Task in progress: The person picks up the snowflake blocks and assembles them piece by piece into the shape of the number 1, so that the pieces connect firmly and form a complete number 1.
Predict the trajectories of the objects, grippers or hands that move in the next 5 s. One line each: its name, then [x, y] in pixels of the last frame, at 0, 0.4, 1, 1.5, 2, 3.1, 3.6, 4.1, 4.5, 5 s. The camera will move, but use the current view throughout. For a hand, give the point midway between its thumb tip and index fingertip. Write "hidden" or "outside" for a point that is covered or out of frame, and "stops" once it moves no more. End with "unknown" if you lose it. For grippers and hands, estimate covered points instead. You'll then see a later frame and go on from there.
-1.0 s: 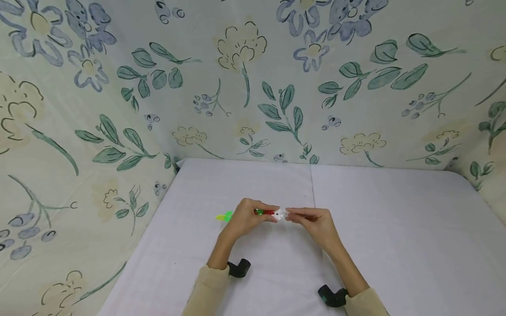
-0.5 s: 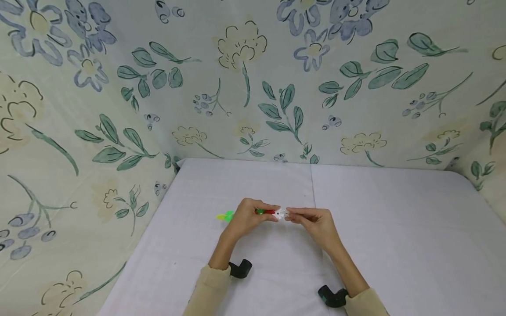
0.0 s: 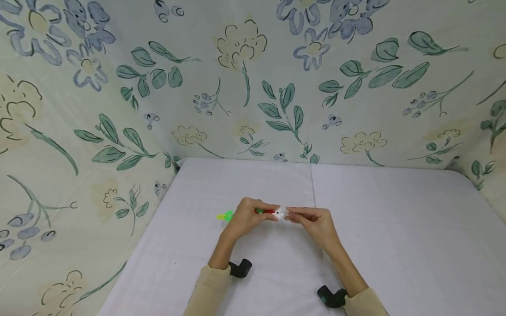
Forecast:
chain of colorful snowflake blocks: [259, 212] [259, 212] [262, 215] [268, 220] [275, 220] [285, 222] [284, 219] [283, 217] stops
left hand: [283, 214] [284, 214] [283, 213] [283, 202] [287, 203] [289, 214] [286, 211] [286, 210] stops

